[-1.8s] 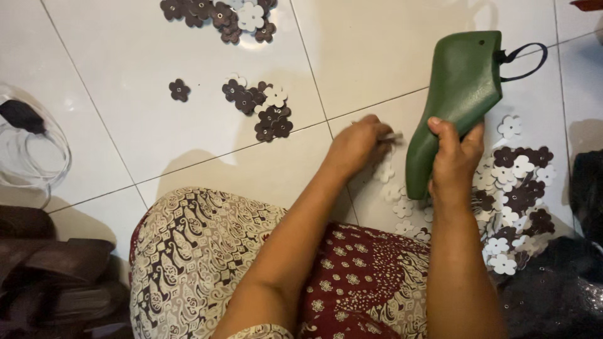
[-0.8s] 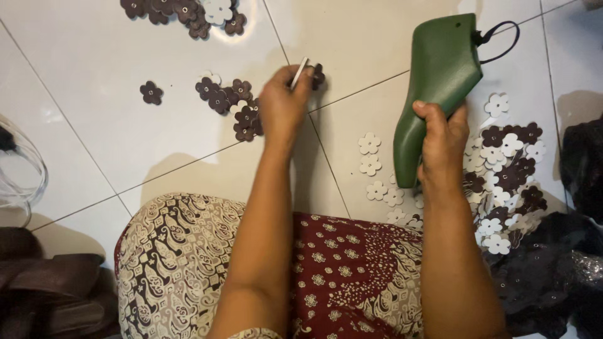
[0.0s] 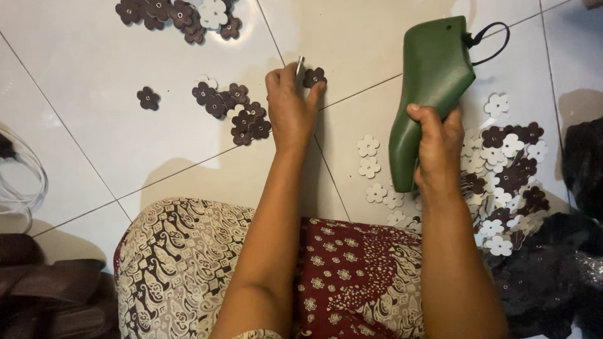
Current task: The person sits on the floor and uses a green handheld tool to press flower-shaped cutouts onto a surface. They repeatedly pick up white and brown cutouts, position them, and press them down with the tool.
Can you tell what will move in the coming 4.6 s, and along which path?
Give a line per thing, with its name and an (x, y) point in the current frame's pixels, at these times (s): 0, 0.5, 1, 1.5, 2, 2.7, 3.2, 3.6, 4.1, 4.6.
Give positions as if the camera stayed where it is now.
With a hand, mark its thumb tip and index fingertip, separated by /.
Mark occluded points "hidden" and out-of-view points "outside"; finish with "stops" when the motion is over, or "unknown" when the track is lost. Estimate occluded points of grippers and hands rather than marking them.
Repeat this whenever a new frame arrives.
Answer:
green shoe last: (432, 89) (431, 90) (429, 90) (426, 92) (426, 91) (427, 92) (425, 88) (376, 109) (367, 106) (454, 87)
metal punch rod: (300, 70) (324, 88) (304, 71) (305, 72) (308, 72) (309, 71) (329, 77) (325, 76) (321, 75) (316, 74)
brown and white flower cutout: (315, 78) (331, 91) (334, 85) (334, 85) (334, 85) (334, 85) hidden hidden hidden (334, 85)
left hand: (321, 85)/(297, 66) (330, 98)/(320, 85) (314, 70)/(305, 52) (313, 67)/(302, 47) (317, 69)/(308, 51) (319, 70)/(308, 48) (336, 81)/(338, 59) (338, 89)/(340, 65) (339, 92)/(340, 67) (326, 83)/(313, 67)
right hand: (416, 108)/(430, 88) (415, 108)/(427, 90) (415, 109)/(426, 88) (412, 110)/(424, 86) (412, 109)/(424, 85) (414, 111)/(425, 90) (402, 122)/(434, 88) (371, 151)/(409, 91) (369, 150)/(404, 94) (439, 105)/(446, 92)

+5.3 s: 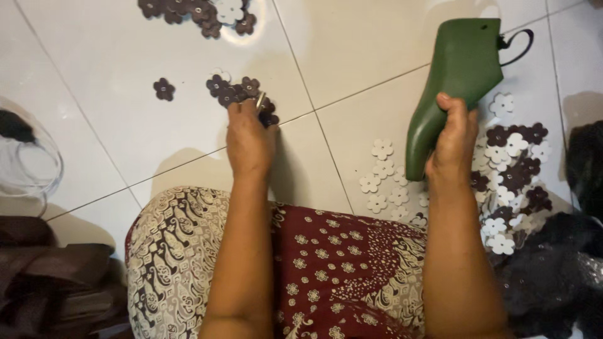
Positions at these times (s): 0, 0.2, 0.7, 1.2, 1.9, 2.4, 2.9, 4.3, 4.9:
green shoe last: (458, 87) (461, 87) (454, 88) (449, 88) (445, 89) (443, 89) (443, 89) (391, 97) (442, 82)
metal punch rod: (260, 102) (262, 103) (334, 75) (305, 60) (307, 61) (313, 63) (311, 63) hidden (323, 71)
brown and white flower cutout: hidden (266, 117) (334, 82) (333, 77) (333, 77) (333, 77) (333, 77) hidden (333, 76)
left hand: (274, 129)/(257, 107) (274, 128)/(258, 110) (335, 89)/(328, 79) (317, 62)/(302, 39) (317, 62)/(304, 43) (324, 67)/(313, 47) (322, 65)/(309, 44) (333, 79)/(332, 57) (329, 78)/(320, 66)
right hand: (448, 99)/(451, 86) (448, 99)/(451, 89) (444, 99)/(450, 82) (441, 100)/(442, 88) (436, 101)/(437, 88) (434, 101)/(433, 91) (433, 102)/(435, 88) (370, 151)/(405, 92) (428, 102)/(442, 80)

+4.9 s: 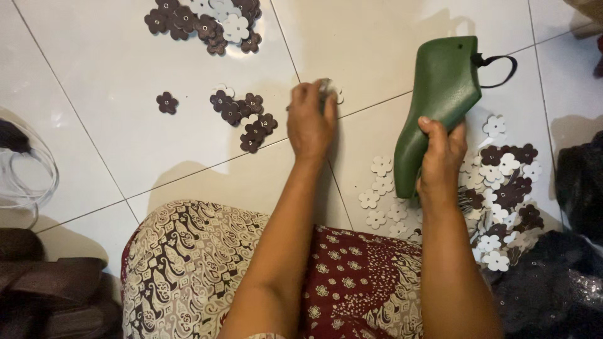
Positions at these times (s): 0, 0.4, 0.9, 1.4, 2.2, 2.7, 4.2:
green shoe last: (439, 104) (435, 106) (421, 110) (420, 110) (418, 109) (416, 109) (389, 122)
metal punch rod: (324, 89) (337, 129) (242, 120) (310, 98) (307, 85) (307, 86) (334, 89)
brown and white flower cutout: (334, 95) (341, 131) hidden hidden hidden hidden hidden
brown and white flower cutout: hidden hidden (253, 129) (325, 104) (331, 102) (331, 102) hidden
left hand: (330, 97)/(321, 85) (342, 138)/(336, 125) (265, 131)/(246, 127) (325, 98)/(315, 97) (318, 81)/(305, 65) (319, 84)/(308, 69) (335, 98)/(334, 85)
right hand: (426, 123)/(439, 102) (422, 122)/(435, 99) (407, 125)/(421, 105) (407, 125)/(421, 103) (403, 126)/(420, 102) (401, 126)/(419, 101) (382, 154)/(399, 114)

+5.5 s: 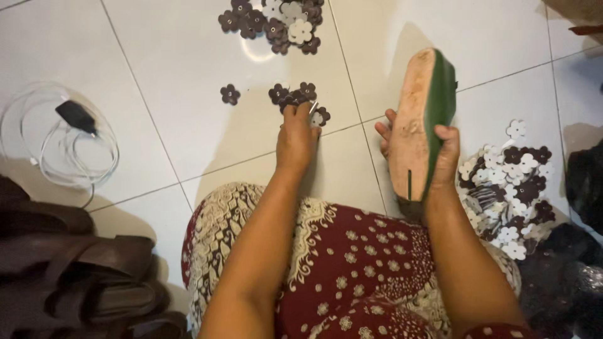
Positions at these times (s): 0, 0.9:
green shoe last: (422, 127) (422, 102)
metal punch rod: (313, 109) (355, 99)
white flower cutout: (316, 119) (374, 100)
left hand: (319, 130)/(310, 107) (366, 105)/(353, 100)
right hand: (438, 125)/(403, 104) (422, 117)/(402, 99)

